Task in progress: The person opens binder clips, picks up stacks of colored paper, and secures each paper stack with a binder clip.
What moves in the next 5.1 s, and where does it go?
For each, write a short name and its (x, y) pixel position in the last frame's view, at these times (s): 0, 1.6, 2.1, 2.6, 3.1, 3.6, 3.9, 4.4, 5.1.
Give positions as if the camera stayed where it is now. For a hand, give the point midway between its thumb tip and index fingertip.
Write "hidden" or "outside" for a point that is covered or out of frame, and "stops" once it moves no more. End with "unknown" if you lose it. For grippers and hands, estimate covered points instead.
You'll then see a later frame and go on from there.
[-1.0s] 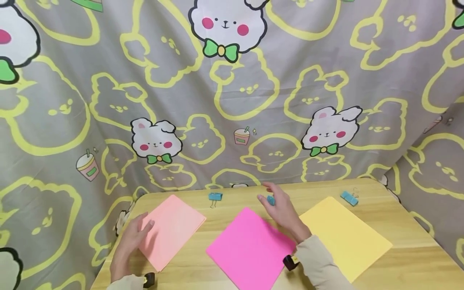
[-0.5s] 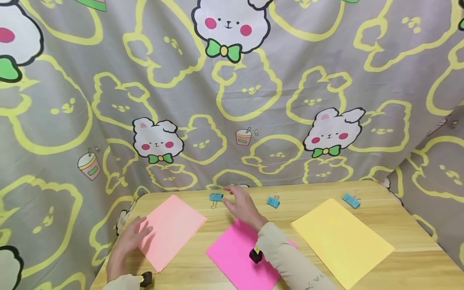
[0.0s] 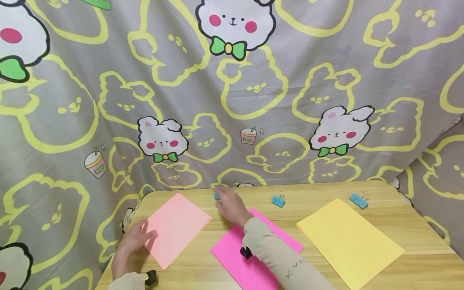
light pink paper stack: (175, 229) (176, 232) (176, 234) (176, 233) (178, 233) (179, 231) (180, 218) (178, 195) (180, 199)
blue binder clip: (218, 196) (220, 201) (224, 204) (227, 204) (235, 204) (258, 202) (268, 206) (285, 208) (292, 205)
left hand: (148, 227) (149, 236) (149, 238) (149, 237) (154, 229) (156, 226) (157, 220) (161, 206) unknown
right hand: (214, 196) (222, 198) (228, 199) (234, 200) (242, 200) (268, 201) (278, 205) (296, 206) (303, 202)

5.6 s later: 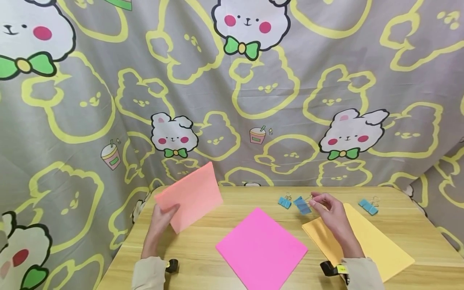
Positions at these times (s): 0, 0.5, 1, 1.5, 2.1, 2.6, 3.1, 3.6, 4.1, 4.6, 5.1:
light pink paper stack: (190, 197) (192, 196) (189, 194) (190, 198) (191, 195) (190, 194) (191, 194) (191, 193) (195, 196) (203, 198) (212, 202)
blue binder clip: (303, 205) (314, 207) (326, 204) (331, 203) (341, 207) (347, 210) (349, 210) (341, 208) (341, 209) (336, 206) (332, 204)
left hand: (176, 202) (178, 201) (176, 200) (176, 201) (178, 204) (179, 204) (180, 204) (179, 203) (181, 204) (189, 205) (197, 207)
right hand: (313, 203) (320, 202) (330, 199) (335, 197) (342, 204) (353, 208) (353, 208) (346, 206) (346, 208) (344, 206) (342, 205)

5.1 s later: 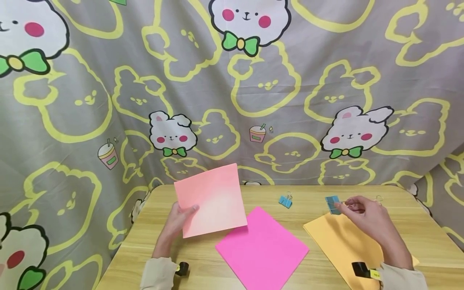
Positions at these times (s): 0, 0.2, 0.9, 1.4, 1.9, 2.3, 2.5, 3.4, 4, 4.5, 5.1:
light pink paper stack: (212, 201) (214, 201) (222, 204) (228, 206) (231, 207) (235, 207) (235, 207) (242, 209) (245, 211) stops
blue binder clip: (334, 205) (332, 204) (325, 201) (322, 199) (314, 199) (307, 200) (305, 201) (293, 202) (287, 202) (284, 204) (278, 208)
left hand: (197, 207) (199, 207) (208, 207) (213, 208) (216, 208) (220, 209) (220, 210) (227, 211) (230, 213) stops
right hand: (344, 206) (342, 205) (337, 203) (333, 201) (326, 201) (319, 203) (317, 204) (304, 203) (300, 203) (296, 205) (289, 207)

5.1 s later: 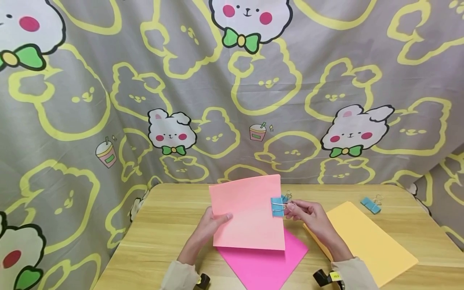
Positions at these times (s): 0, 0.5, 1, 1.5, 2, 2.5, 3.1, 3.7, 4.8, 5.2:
light pink paper stack: (247, 213) (248, 212) (249, 212) (250, 223) (250, 242) (251, 244) (243, 239) (209, 217) (182, 214) (182, 216)
blue binder clip: (278, 207) (277, 207) (278, 207) (277, 213) (271, 225) (271, 224) (260, 212) (221, 188) (192, 189) (193, 192)
small blue binder clip: (286, 199) (286, 199) (286, 199) (286, 199) (286, 199) (286, 199) (286, 199) (286, 199) (289, 201) (302, 202)
left hand: (232, 213) (232, 213) (234, 215) (226, 214) (224, 231) (232, 230) (223, 220) (189, 206) (163, 210) (164, 212)
right hand: (289, 206) (288, 205) (288, 205) (287, 207) (279, 216) (277, 216) (275, 208) (289, 195) (291, 200) (303, 200)

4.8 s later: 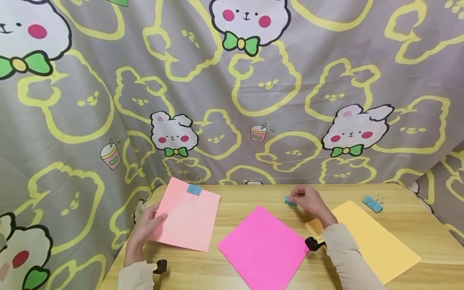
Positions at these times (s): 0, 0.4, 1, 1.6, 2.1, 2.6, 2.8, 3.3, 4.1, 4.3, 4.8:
small blue binder clip: (291, 201) (303, 201) (332, 209) (343, 215) (352, 221) (356, 228) (359, 228) (357, 226) (357, 225) (355, 224) (353, 222)
right hand: (292, 200) (304, 199) (332, 206) (346, 215) (354, 219) (358, 225) (360, 225) (358, 222) (356, 220) (355, 218) (352, 218)

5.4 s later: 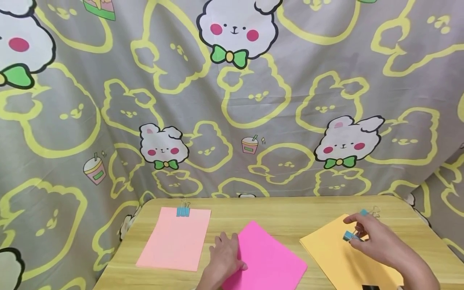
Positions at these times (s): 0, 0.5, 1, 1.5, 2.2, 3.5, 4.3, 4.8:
magenta paper stack: (261, 262) (262, 263) (263, 263) (260, 263) (244, 215) stops
small blue binder clip: (350, 237) (349, 237) (351, 236) (352, 236) (350, 236) (348, 239) (338, 226) (327, 220)
left hand: (242, 256) (244, 254) (243, 250) (237, 246) (224, 218) (227, 225) stops
right hand: (348, 231) (347, 231) (350, 232) (352, 232) (349, 231) (353, 236) (345, 224) (337, 220)

